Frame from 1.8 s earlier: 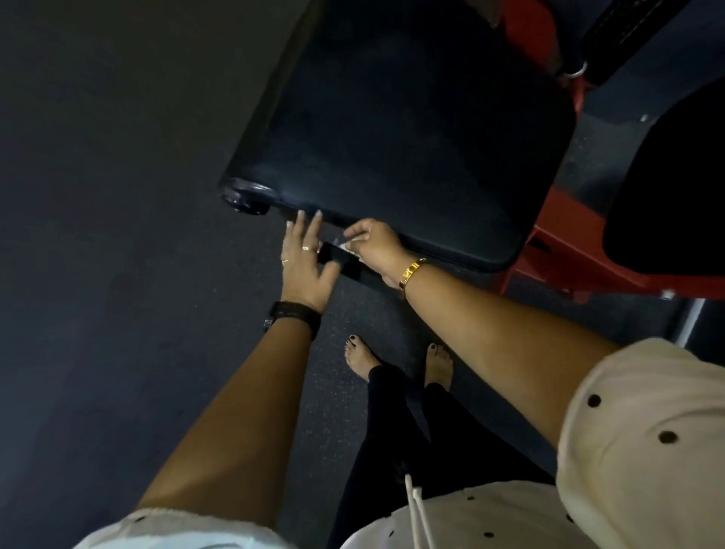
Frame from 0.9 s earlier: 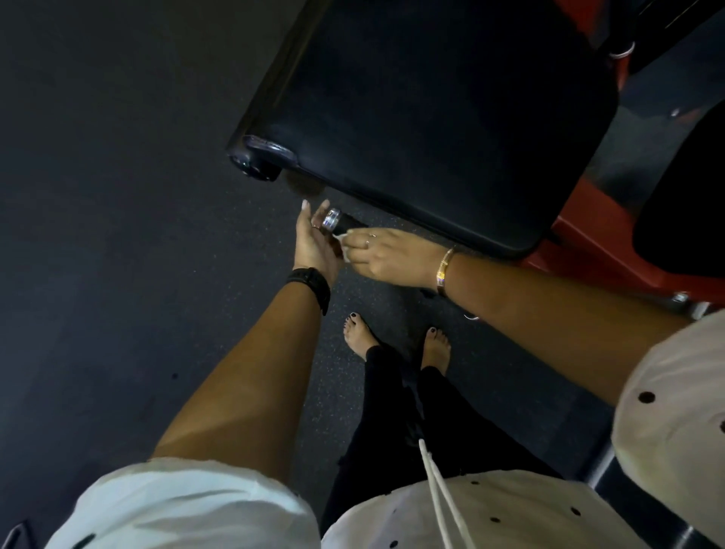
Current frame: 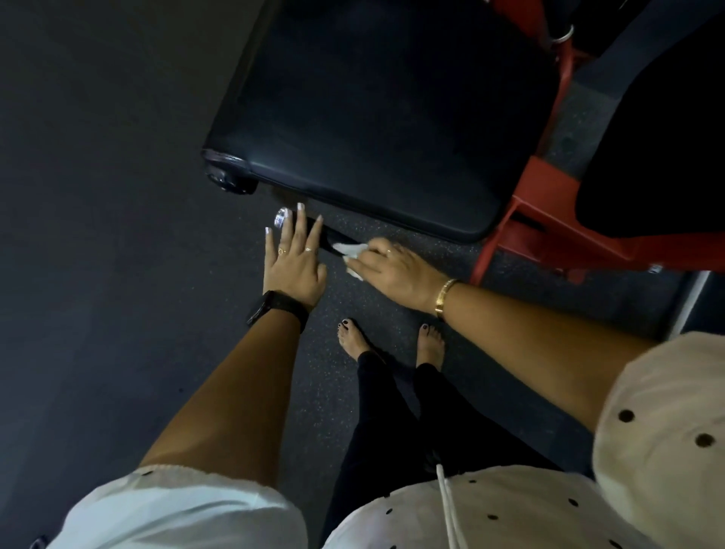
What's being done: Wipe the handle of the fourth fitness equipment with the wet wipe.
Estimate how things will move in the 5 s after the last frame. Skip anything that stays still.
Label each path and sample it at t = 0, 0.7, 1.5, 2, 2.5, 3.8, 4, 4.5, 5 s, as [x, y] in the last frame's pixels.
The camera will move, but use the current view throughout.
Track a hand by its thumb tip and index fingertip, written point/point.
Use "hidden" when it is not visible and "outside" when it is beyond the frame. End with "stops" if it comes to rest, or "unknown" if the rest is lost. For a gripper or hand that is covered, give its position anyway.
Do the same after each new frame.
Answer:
white wet wipe: [351, 252] [364, 246] [386, 276] [397, 290] [421, 271] [294, 221] [271, 212] [304, 202] [325, 217]
left hand: [315, 258]/[313, 213] [334, 259]/[342, 216] [358, 274]/[367, 228] [362, 280]/[371, 232] [369, 287]/[375, 237] [237, 220]/[273, 216] [249, 202]/[284, 201] [265, 207]/[287, 202] [300, 260]/[293, 209]
right hand: [370, 264]/[348, 251] [379, 280]/[356, 270] [422, 296]/[403, 284] [436, 310]/[421, 308] [426, 279]/[423, 263] [275, 227]/[277, 217] [293, 232]/[276, 213] [314, 250]/[293, 219] [334, 249]/[322, 219]

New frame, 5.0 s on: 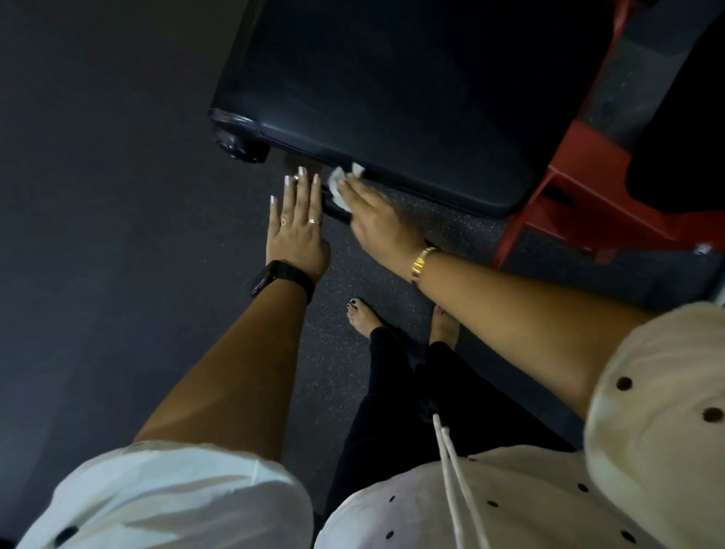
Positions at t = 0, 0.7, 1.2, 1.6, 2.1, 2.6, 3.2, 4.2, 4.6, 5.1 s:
white wet wipe: [342, 186] [341, 195] [349, 194] [425, 244] [436, 247] [433, 239] [430, 236] [426, 224] [464, 250] [447, 239]
left hand: [315, 232]/[308, 176] [310, 228]/[305, 177] [321, 228]/[315, 178] [346, 237]/[357, 186] [366, 246]/[374, 195] [374, 249]/[383, 197] [374, 250]/[383, 197] [393, 261]/[413, 211] stops
right hand: [351, 220]/[339, 188] [374, 223]/[338, 197] [379, 240]/[344, 206] [450, 271]/[416, 244] [444, 257]/[438, 241] [441, 254]/[432, 244] [453, 287]/[435, 241] [437, 270]/[429, 225] [454, 286]/[457, 246] [439, 286]/[446, 240]

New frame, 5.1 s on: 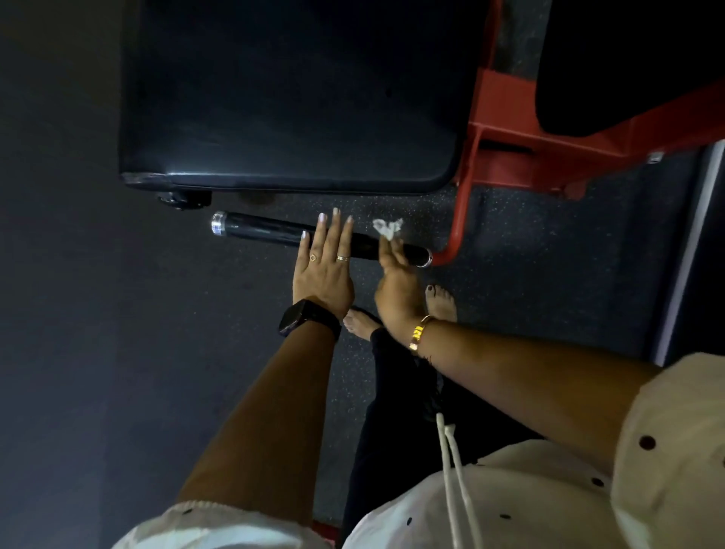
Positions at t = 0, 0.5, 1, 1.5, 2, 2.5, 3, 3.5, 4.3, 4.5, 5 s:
white wet wipe: [387, 229] [270, 209] [229, 206] [169, 232] [130, 167] outside outside outside outside outside outside
left hand: [337, 266]/[342, 214] [245, 227]/[229, 193] [164, 227]/[195, 216] [129, 214]/[166, 199] [134, 167]/[139, 158] outside outside outside outside outside outside
right hand: [394, 277]/[386, 231] [267, 239]/[258, 204] [192, 242]/[179, 231] [172, 220]/[149, 186] [115, 152]/[109, 115] outside unknown

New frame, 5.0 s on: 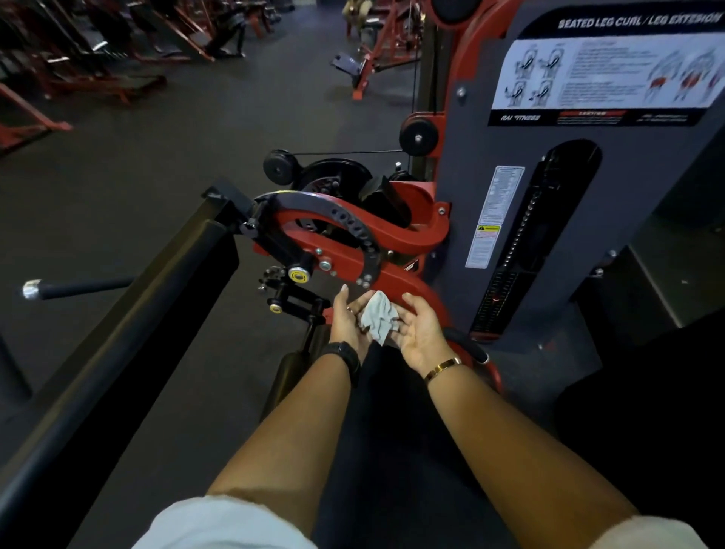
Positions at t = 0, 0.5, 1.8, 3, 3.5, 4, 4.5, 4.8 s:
white wet wipe: [379, 317] [369, 332] [378, 322] [394, 314] [396, 318] [398, 322] [412, 318] [411, 318]
left hand: [350, 286]/[380, 297] [347, 309]/[371, 319] [353, 301]/[374, 313] [389, 330]/[384, 308] unknown
right hand: [401, 297]/[389, 301] [385, 317]/[378, 316] [387, 324]/[383, 318] [395, 319]/[392, 316] unknown

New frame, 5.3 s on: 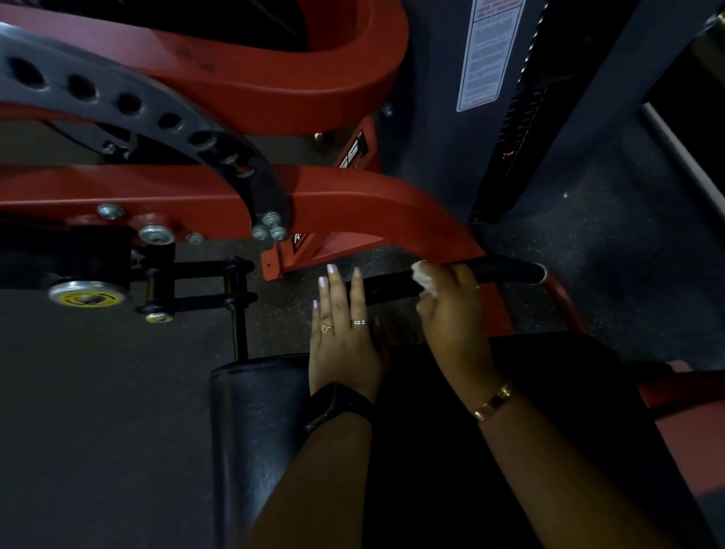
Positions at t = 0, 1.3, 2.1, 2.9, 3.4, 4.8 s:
white wet wipe: [423, 276] [426, 260] [495, 252] [517, 269] [526, 261] [531, 264]
left hand: [370, 321]/[347, 273] [431, 303]/[410, 263] [423, 315]/[409, 262] [452, 314]/[446, 258] [488, 295]/[495, 248] [493, 301]/[502, 248]
right hand: [436, 286]/[428, 265] [434, 266]/[427, 250] [509, 264]/[499, 248] [516, 286]/[513, 263] [531, 266]/[528, 254] [540, 269]/[537, 258]

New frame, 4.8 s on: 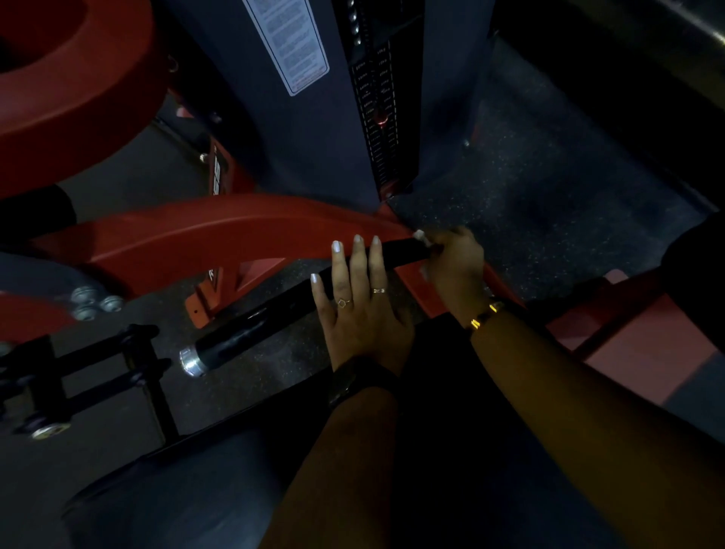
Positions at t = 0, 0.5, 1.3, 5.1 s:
right hand: [431, 241]/[426, 229] [419, 225]/[416, 219] [425, 229]/[414, 224] unknown

